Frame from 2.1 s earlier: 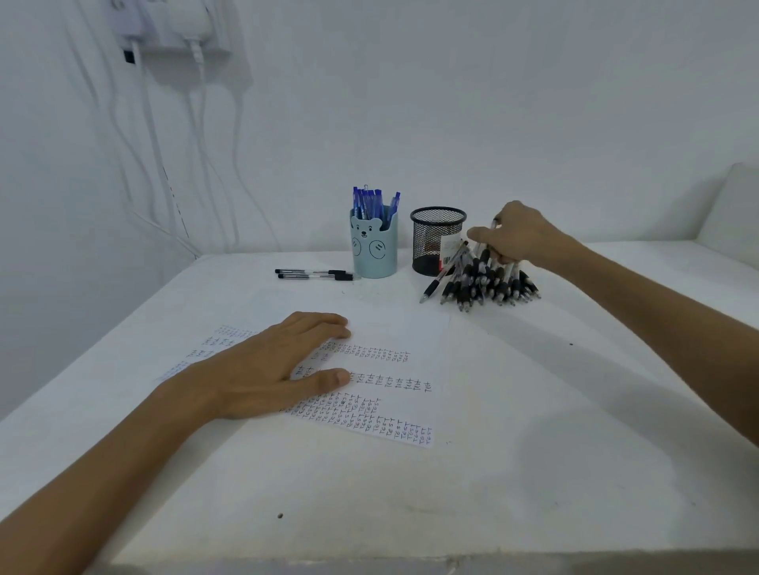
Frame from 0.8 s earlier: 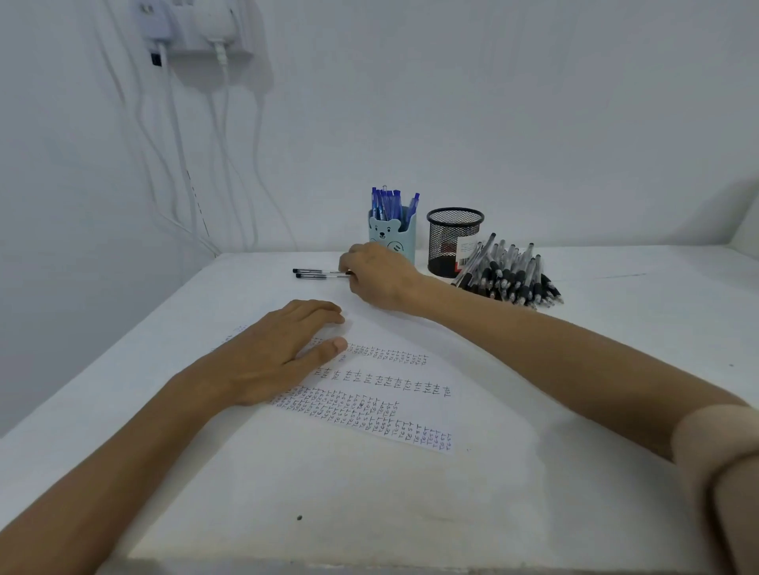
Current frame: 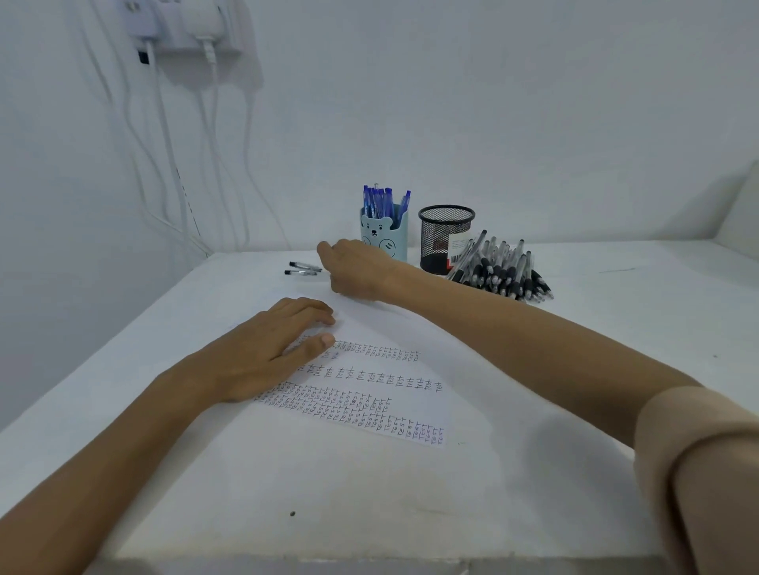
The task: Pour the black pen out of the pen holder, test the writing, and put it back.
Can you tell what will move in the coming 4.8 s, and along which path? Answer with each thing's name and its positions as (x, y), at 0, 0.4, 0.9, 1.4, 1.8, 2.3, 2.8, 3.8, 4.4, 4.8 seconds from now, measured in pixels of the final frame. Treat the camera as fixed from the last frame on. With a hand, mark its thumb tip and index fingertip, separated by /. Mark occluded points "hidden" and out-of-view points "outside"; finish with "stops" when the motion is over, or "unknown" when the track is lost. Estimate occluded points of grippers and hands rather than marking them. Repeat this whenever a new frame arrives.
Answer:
black pen with clear barrel: (318, 268) (355, 298) (403, 289) (461, 279) (451, 293) (446, 294) (446, 298) (449, 294) (456, 283) (487, 244)
black pen with clear barrel: (315, 274) (360, 304) (369, 317) stops
left hand: (327, 338)/(338, 323) (334, 346)/(344, 335) (364, 366)/(374, 337) (374, 378)/(390, 336) (377, 384)/(390, 336) stops
right hand: (338, 270)/(333, 260) (379, 292)/(371, 283) (392, 254)/(435, 294) (438, 233)/(432, 274) (427, 280)/(416, 318) (423, 330)/(424, 332) (423, 339)/(428, 343) (428, 333)/(434, 337) (434, 274)/(438, 279) (481, 215)/(479, 244)

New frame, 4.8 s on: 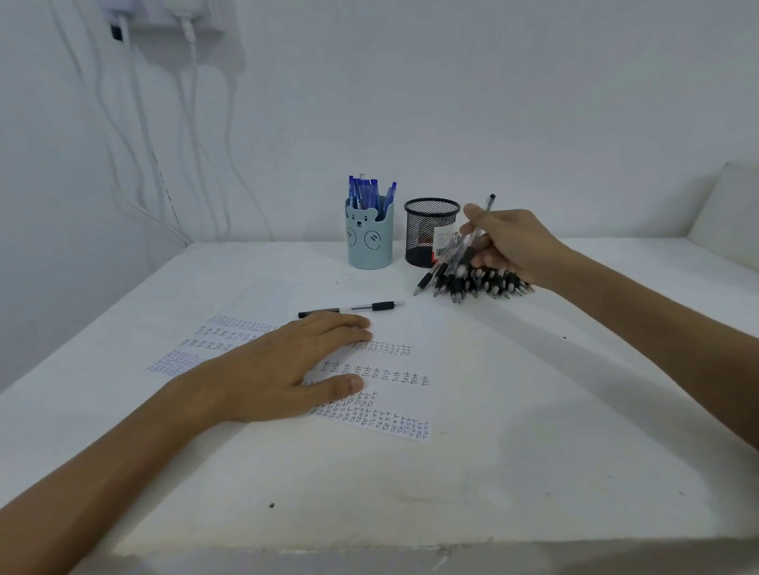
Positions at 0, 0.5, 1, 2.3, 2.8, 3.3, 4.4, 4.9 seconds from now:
black pen with clear barrel: (351, 308) (351, 308) (351, 308) hidden (434, 278) (445, 289) stops
right hand: (466, 208)/(464, 237) (476, 220)/(490, 221) (423, 249)/(428, 253) (373, 249)/(411, 288) (400, 289)/(406, 311) (413, 325)/(426, 328) stops

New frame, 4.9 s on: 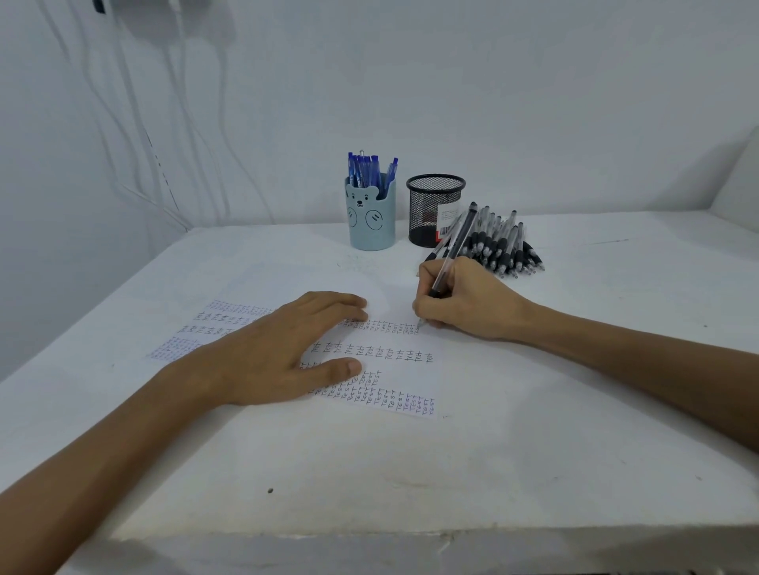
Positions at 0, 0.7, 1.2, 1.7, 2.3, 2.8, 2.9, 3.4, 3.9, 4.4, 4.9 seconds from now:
black pen with clear barrel: (446, 266) (459, 241) (445, 259) hidden hidden hidden hidden hidden hidden hidden hidden
bunch of black pens: (497, 244) (497, 244) (497, 244) (497, 244) (497, 244) (522, 253) (529, 250) (536, 243) (535, 239) (536, 230) (541, 199)
left hand: (357, 363)/(367, 316) (357, 363)/(367, 315) (357, 364)/(369, 315) (356, 363)/(369, 314) (359, 336)/(374, 302) (452, 244)/(437, 254) (460, 241)/(440, 262) (481, 231)/(457, 240) (478, 251)/(458, 244) (469, 252)/(456, 247) (489, 209)/(476, 217)
right hand: (415, 308)/(427, 309) (421, 245)/(425, 280) (434, 230)/(433, 259) (468, 217)/(486, 235) (478, 204)/(495, 219) (486, 209)/(510, 230) (476, 213)/(505, 231) (503, 239)/(513, 236) (487, 245)/(503, 247) (504, 240)/(513, 236) (487, 204)/(518, 196)

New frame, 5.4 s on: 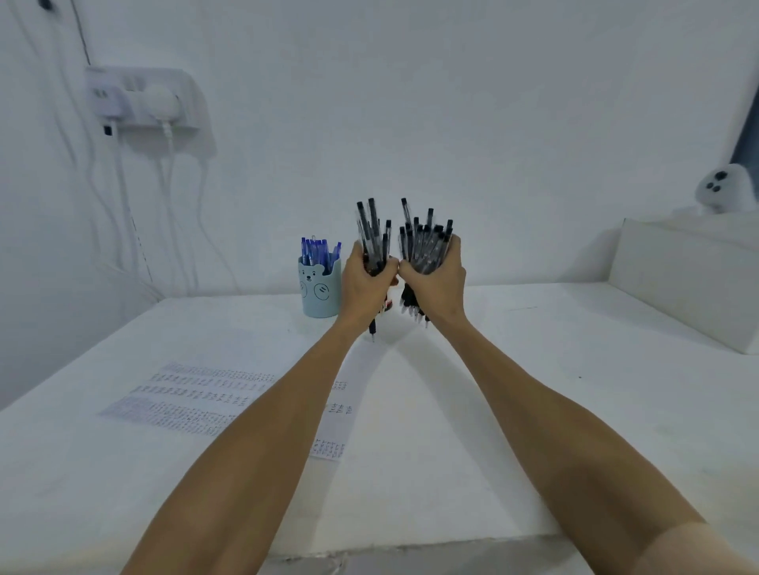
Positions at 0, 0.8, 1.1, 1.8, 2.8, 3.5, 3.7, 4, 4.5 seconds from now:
bunch of black pens: (403, 255) (402, 285) (403, 286) (394, 212) (384, 219) (389, 227) (389, 229) (393, 248) (391, 249)
left hand: (393, 259)/(382, 255) (395, 297)/(392, 278) (398, 294)/(396, 283) (365, 187)/(352, 193) (368, 209)/(353, 206) (379, 224)/(367, 216) (388, 208)/(374, 217) (396, 199)/(398, 235) (382, 196)/(388, 210)
right hand: (404, 263)/(429, 247) (399, 284)/(403, 281) (395, 294)/(404, 275) (407, 213)/(421, 212) (388, 219)/(403, 218) (387, 221)/(402, 220) (384, 216)/(400, 220) (389, 218)/(400, 221) (419, 214)/(396, 227)

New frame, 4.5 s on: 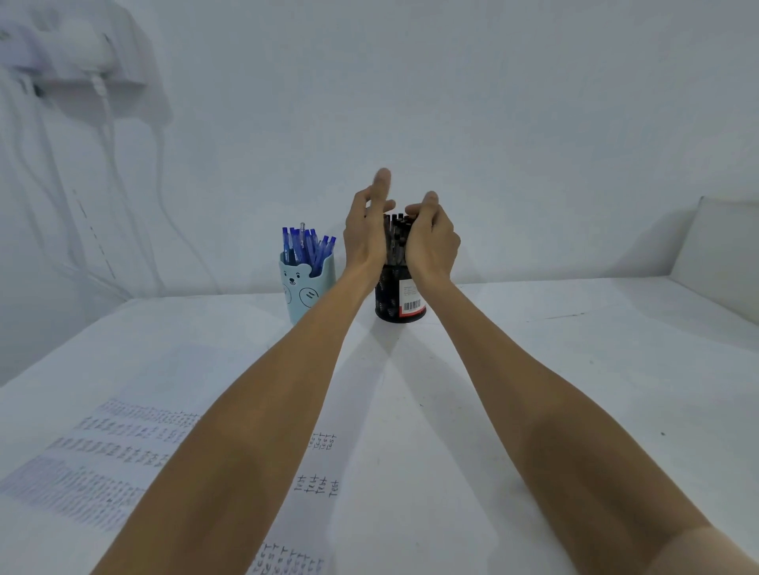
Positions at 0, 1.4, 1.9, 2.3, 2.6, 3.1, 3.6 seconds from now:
sheet of paper with handwriting: (187, 441) (187, 441) (187, 441) (223, 440) (285, 428) (343, 384) (361, 389)
left hand: (385, 173)/(395, 191) (421, 249)/(394, 231) (412, 263)/(374, 242) (313, 372)/(319, 356) (274, 410)/(281, 379) (305, 350)/(297, 334) (342, 308)/(298, 284)
right hand: (435, 195)/(405, 212) (404, 235)/(401, 246) (424, 235)/(437, 249) (346, 354)/(366, 330) (297, 408)/(337, 404) (389, 332)/(416, 338) (370, 291)/(416, 283)

